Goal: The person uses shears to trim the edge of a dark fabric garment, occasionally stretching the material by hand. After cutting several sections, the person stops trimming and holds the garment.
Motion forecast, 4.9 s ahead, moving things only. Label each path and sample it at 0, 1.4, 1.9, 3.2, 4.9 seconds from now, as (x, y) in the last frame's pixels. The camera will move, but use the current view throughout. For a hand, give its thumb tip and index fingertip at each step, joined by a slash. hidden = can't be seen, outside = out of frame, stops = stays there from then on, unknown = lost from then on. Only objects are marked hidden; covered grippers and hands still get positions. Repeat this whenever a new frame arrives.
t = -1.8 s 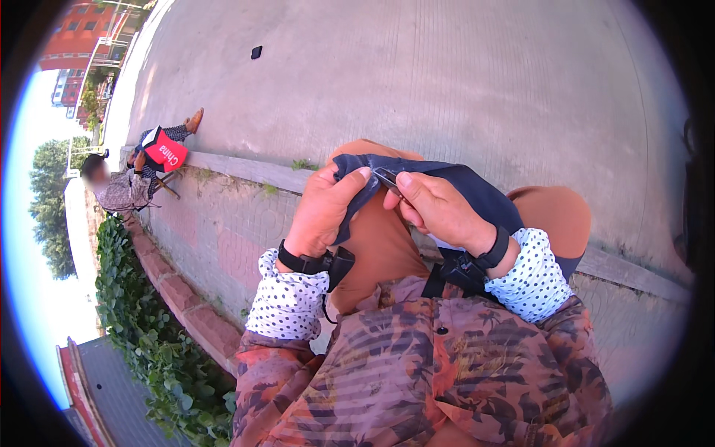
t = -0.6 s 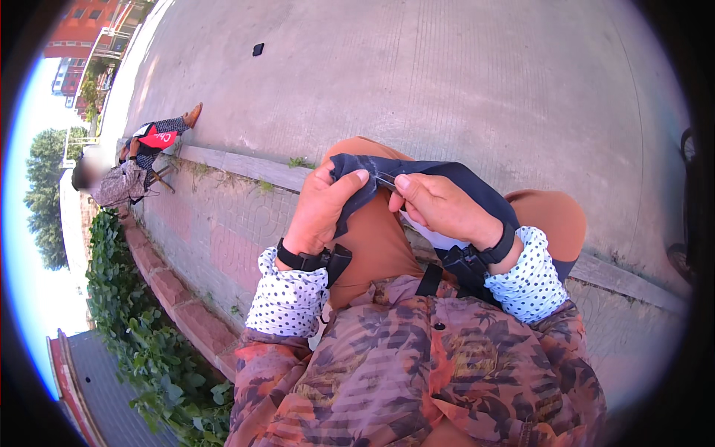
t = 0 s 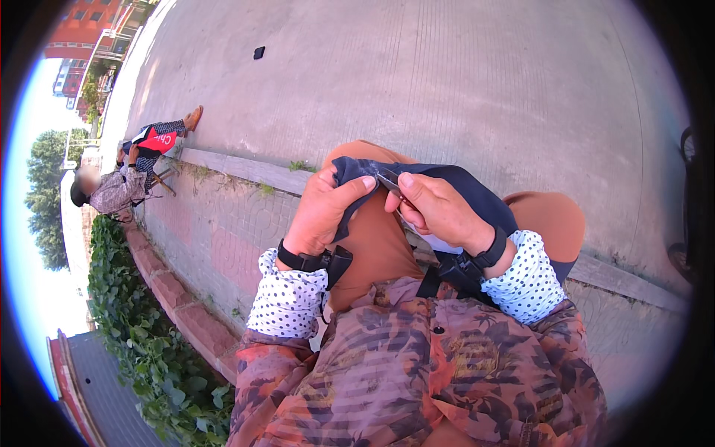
dark navy and white garment: (449, 181) (421, 207) (445, 180) (463, 191) (434, 200)
small metal thread shears: (390, 182) (416, 152) (387, 189) (407, 179) (503, 103)
right hand: (404, 176)/(395, 211) (425, 162)/(412, 170) (401, 189)/(403, 215) (392, 192)/(396, 185) (491, 104)/(485, 118)

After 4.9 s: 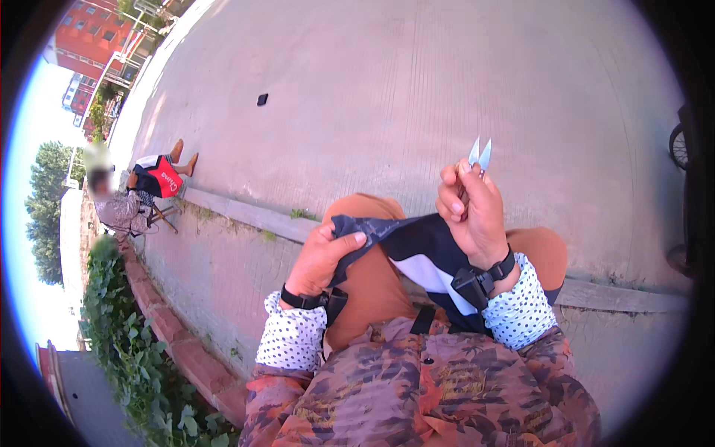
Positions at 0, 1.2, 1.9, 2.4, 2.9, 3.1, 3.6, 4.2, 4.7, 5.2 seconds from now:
dark navy and white garment: (422, 248) (458, 249) (463, 251) (456, 244) (458, 255) (416, 250) (417, 260) (413, 259) (439, 242) (416, 259)
small metal thread shears: (478, 159) (386, 239) (408, 206) (386, 241) (400, 231) (462, 179) (442, 183) (419, 206) (380, 254) (464, 166)
left hand: (364, 234)/(366, 230) (365, 240)/(369, 230) (366, 240)/(372, 228) (364, 236)/(370, 227) (366, 243)/(372, 232) (363, 233)/(367, 225) (357, 239)/(370, 226) (349, 225)/(364, 226) stops
right hand: (467, 161)/(463, 174) (381, 244)/(380, 238) (398, 218)/(401, 215) (379, 244)/(379, 237) (390, 236)/(394, 231) (439, 177)/(434, 189) (425, 188)/(415, 182) (401, 220)/(397, 212) (379, 256)/(379, 249) (445, 169)/(431, 166)

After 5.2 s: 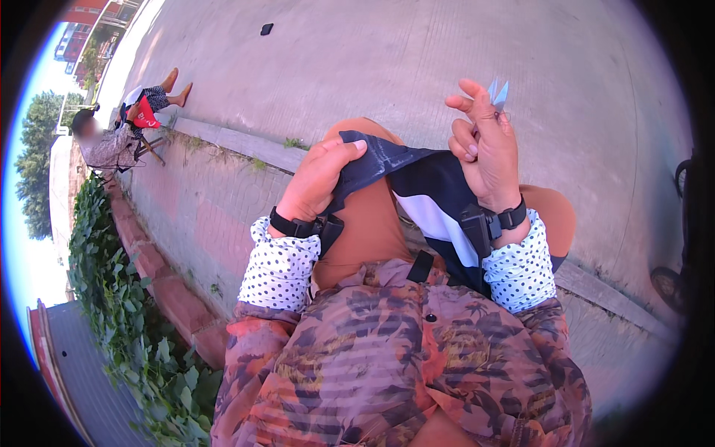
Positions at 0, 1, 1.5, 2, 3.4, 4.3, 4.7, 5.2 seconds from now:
dark navy and white garment: (427, 192) (416, 208) (417, 203) (414, 201) (450, 181) (428, 196) (421, 192) (431, 197)
small metal thread shears: (497, 101) (412, 149) (432, 130) (407, 137) (392, 233) (445, 139) (437, 136) (447, 151)
left hand: (358, 141)/(372, 146) (365, 179)/(382, 162) (367, 186)/(387, 169) (362, 195)/(385, 165) (360, 172)/(347, 165) (353, 171)/(357, 153) (351, 163)/(354, 147) (360, 166)/(363, 152)
right hand: (476, 99)/(459, 93) (392, 160)/(392, 148) (409, 143)/(412, 146) (395, 145)/(380, 134) (393, 209)/(379, 202) (423, 146)/(423, 142) (417, 143)/(418, 136) (435, 153)/(429, 145)

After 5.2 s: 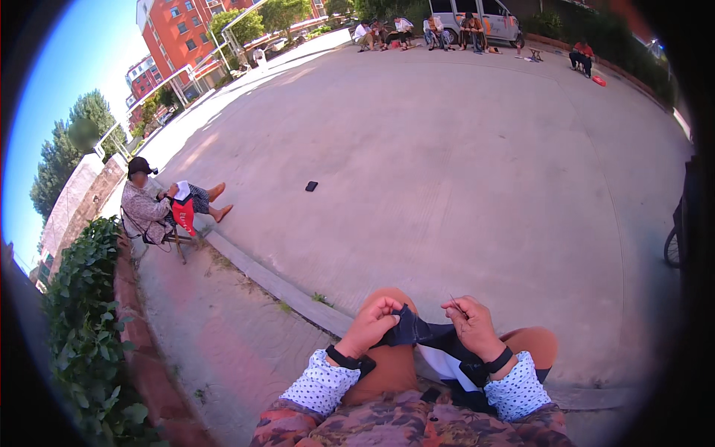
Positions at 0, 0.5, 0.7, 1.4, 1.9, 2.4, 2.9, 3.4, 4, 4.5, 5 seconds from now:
dark navy and white garment: (442, 346) (454, 361) stops
small metal thread shears: (459, 308) (501, 313) (514, 311) (514, 306) (512, 307) (514, 313) (512, 309) (528, 298) (522, 298) (483, 297) (473, 300)
left hand: (397, 318)/(401, 309) (329, 334)/(326, 318) (318, 362)/(315, 356) (331, 405)/(333, 391) (347, 408)/(352, 396) (364, 397)/(371, 387) (399, 365)/(406, 358) (335, 425)/(347, 419) (328, 318)/(328, 318) (437, 324)/(443, 304) (432, 299)/(430, 300)
right hand: (451, 311)/(447, 305) (509, 319)/(507, 318) (514, 318)/(514, 317) (505, 308)/(504, 309) (503, 306)/(503, 308) (505, 310)/(506, 311) (504, 307)/(507, 310) (517, 300)/(514, 299) (511, 301)/(509, 300) (472, 305)/(480, 289) (468, 306)/(473, 287)

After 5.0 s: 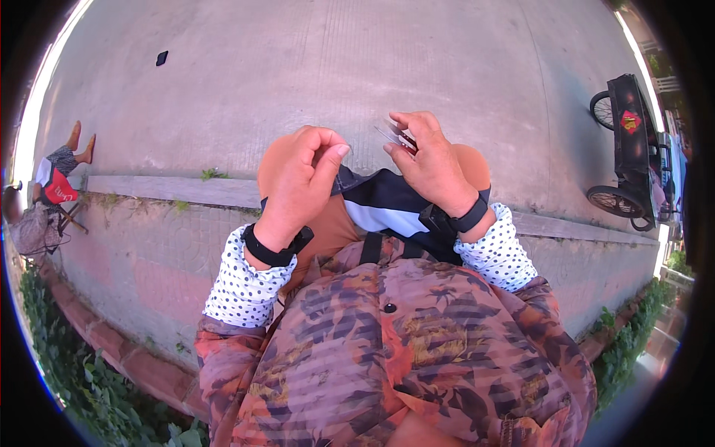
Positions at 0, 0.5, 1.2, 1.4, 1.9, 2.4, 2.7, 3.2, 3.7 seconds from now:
small metal thread shears: (400, 136) (476, 144) (533, 146) (607, 155) hidden hidden hidden hidden hidden
left hand: (342, 149)/(340, 150) (255, 107)/(257, 106) (195, 186)/(194, 177) (172, 200)/(172, 192) (296, 212)/(299, 213) (295, 202)/(298, 205) (295, 201)/(299, 204) (291, 206)/(294, 210) (293, 208)/(297, 212)
right hand: (395, 145)/(395, 118) (465, 144)/(463, 135) (523, 136)/(509, 134) (595, 138)/(582, 123) unknown

